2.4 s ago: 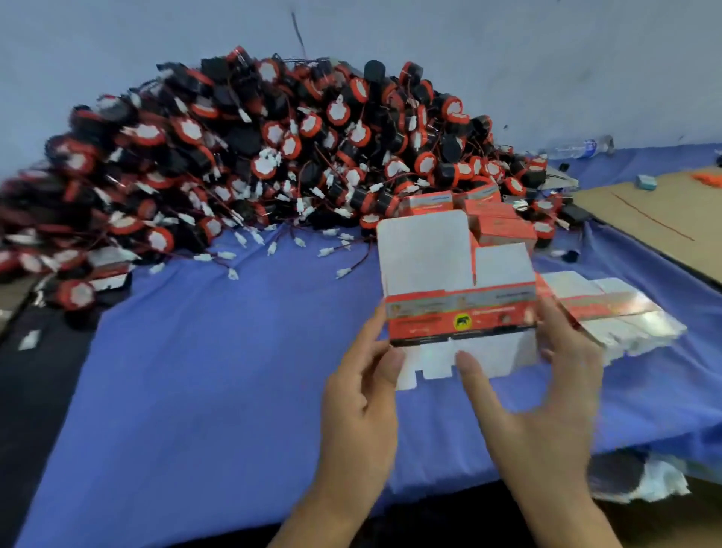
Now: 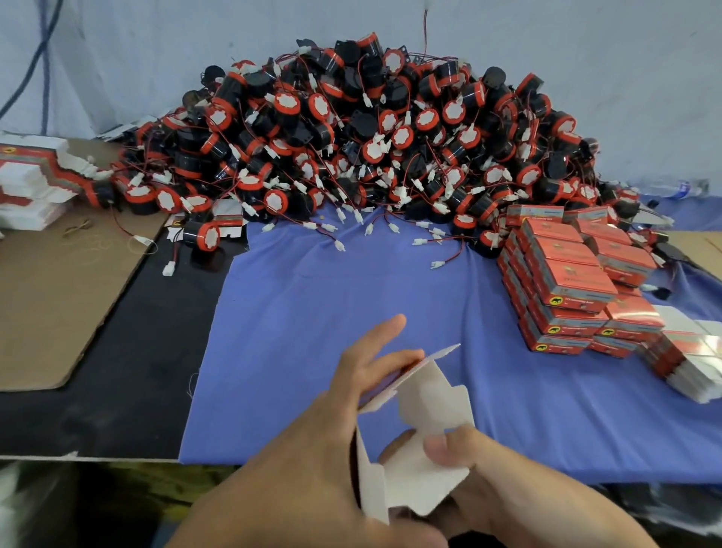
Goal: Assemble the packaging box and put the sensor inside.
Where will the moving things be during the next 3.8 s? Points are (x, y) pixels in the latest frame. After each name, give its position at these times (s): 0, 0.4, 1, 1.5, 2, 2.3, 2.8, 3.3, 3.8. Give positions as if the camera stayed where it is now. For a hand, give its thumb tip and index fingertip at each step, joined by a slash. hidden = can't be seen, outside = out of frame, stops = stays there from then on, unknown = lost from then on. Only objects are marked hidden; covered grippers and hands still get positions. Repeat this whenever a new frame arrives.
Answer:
red cardboard packaging box: hidden (387, 427) (381, 445) (385, 435) (390, 433) (403, 430) (386, 406) (382, 394) (397, 381)

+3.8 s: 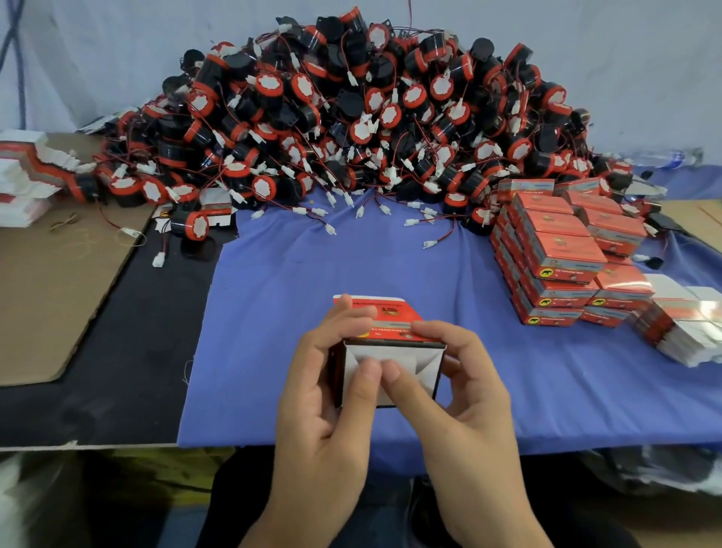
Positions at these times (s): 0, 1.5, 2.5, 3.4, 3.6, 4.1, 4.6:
red cardboard packaging box: (386, 356) (381, 331) (374, 377) stops
round red and black wired sensor: (289, 190) (289, 190) (289, 190) (294, 179) (304, 156) (329, 151) (381, 310)
left hand: (373, 362)/(375, 329) (360, 373)/(352, 320) (348, 256)/(354, 242) (293, 182)/(285, 182) (303, 145)/(285, 155) (351, 171)/(328, 147) (408, 363)/(386, 304)
right hand: (380, 374)/(407, 336) (401, 364)/(432, 301) (394, 253)/(384, 254) (296, 195)/(296, 180) (315, 181)/(305, 153) (393, 176)/(383, 177) (491, 251)/(490, 241)

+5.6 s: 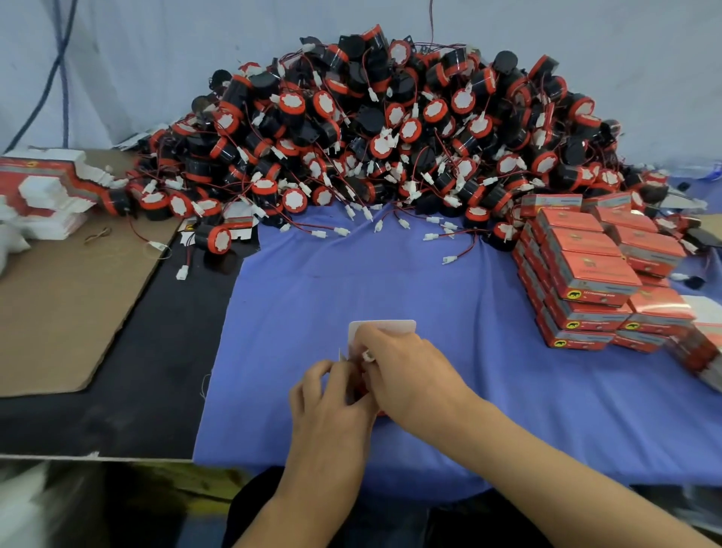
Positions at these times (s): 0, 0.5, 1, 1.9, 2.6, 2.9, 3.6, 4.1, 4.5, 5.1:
red cardboard packaging box: (378, 367) (377, 364) (376, 369) (385, 381) (391, 390) (388, 392) (390, 395) (388, 393) (445, 379) outside
left hand: (364, 428)/(378, 396) (373, 418)/(373, 404) (351, 403)/(341, 403) (360, 403)/(364, 380) (367, 390)/(377, 353) (380, 420)/(385, 373) (376, 410)/(388, 386) (351, 439)/(374, 414) (424, 407)/(414, 377) outside
right hand: (378, 361)/(363, 360) (354, 360)/(361, 366) (349, 373)/(357, 373) (391, 363)/(371, 364) (410, 382)/(400, 362) (406, 413)/(399, 370) (415, 402)/(395, 378) (434, 431)/(402, 388) (457, 406)/(485, 363) outside

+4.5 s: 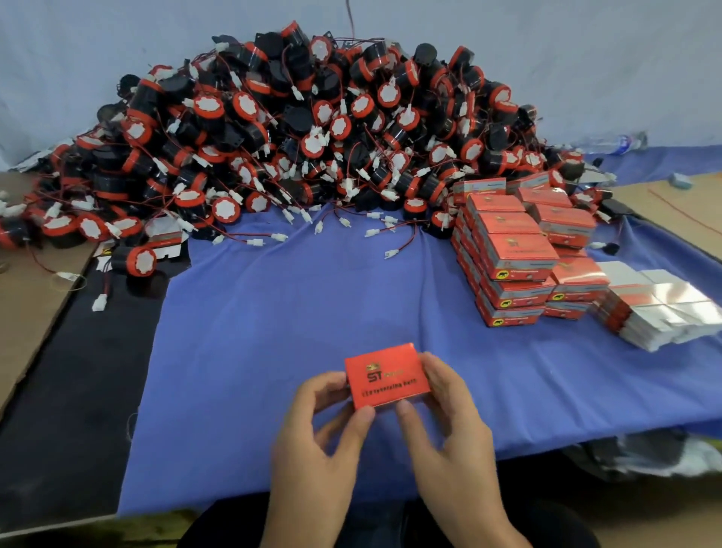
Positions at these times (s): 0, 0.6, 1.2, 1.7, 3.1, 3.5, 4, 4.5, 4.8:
red cardboard packaging box: (386, 376) (637, 253) (580, 250) stops
red cardboard packaging box: hidden hidden (672, 289) (661, 292) (354, 346) (364, 353) (334, 379) (341, 364) (327, 352)
left hand: (365, 410)/(350, 381) (629, 280)/(629, 241) (637, 335)/(659, 321) (650, 303)/(646, 314) (369, 418)/(319, 319) (356, 409)/(349, 336) (362, 457)/(335, 335) (330, 362)/(325, 316) (313, 347)/(303, 312)
right hand: (397, 403)/(418, 355) (650, 269)/(677, 243) (651, 294)/(668, 274) (655, 323)/(656, 308) (377, 390)/(358, 350) (424, 321)/(389, 280) (357, 361)/(340, 338) (350, 349)/(348, 322) (379, 342)/(354, 303)

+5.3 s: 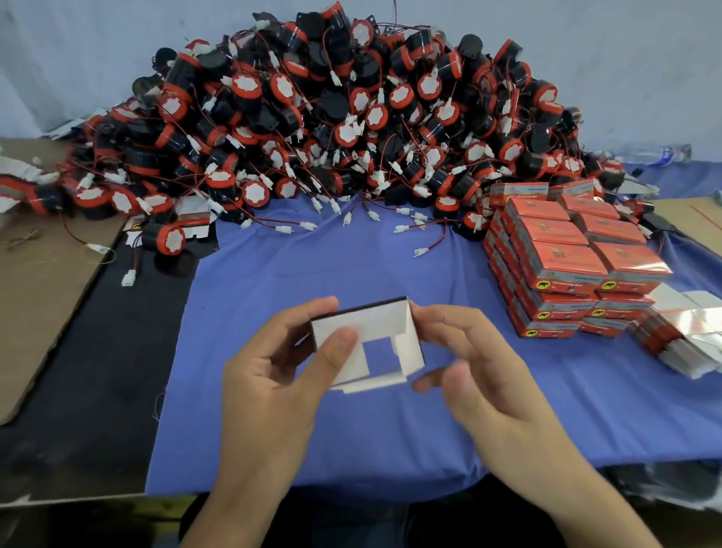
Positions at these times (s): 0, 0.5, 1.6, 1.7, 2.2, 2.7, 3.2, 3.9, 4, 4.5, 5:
red cardboard packaging box: (365, 345) (372, 349) (392, 352) (392, 351) (387, 360) (387, 360) (416, 359) (368, 363) (367, 366) stops
round red and black wired sensor: (255, 192) (255, 192) (255, 192) (255, 192) (255, 192) (255, 192) (255, 192) (255, 192) (255, 192) (255, 192) (251, 207)
left hand: (347, 337)/(337, 304) (350, 339)/(346, 315) (365, 348)/(378, 322) (386, 359)/(383, 323) (373, 368)/(378, 345) (386, 377)/(367, 335) (426, 428)/(387, 330) (373, 389)/(335, 339) (366, 389)/(323, 342) (297, 280)/(289, 249) (269, 196)/(253, 191)
right hand: (433, 355)/(414, 317) (419, 395)/(410, 333) (412, 382)/(450, 319) (408, 382)/(437, 308) (393, 385)/(416, 328) (383, 381)/(446, 315) (387, 424)/(497, 296) (389, 391)/(389, 355) (385, 399)/(387, 361) (410, 253)/(387, 251) (276, 204)/(265, 200)

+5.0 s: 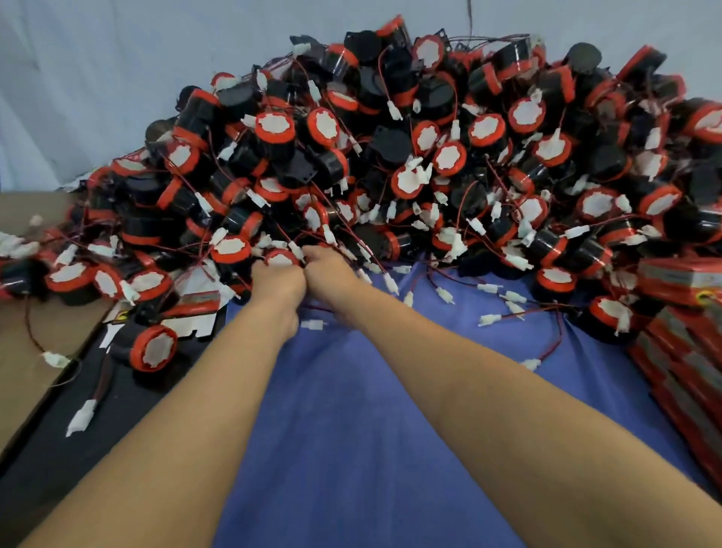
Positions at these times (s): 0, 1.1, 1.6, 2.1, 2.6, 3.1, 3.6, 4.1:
round red and black wired sensor: (281, 263) outside hidden outside outside outside outside outside
left hand: (299, 270)/(279, 260) outside/(456, 499) outside outside outside outside outside outside
right hand: (308, 281)/(294, 274) (554, 378)/(525, 388) outside outside outside outside outside outside

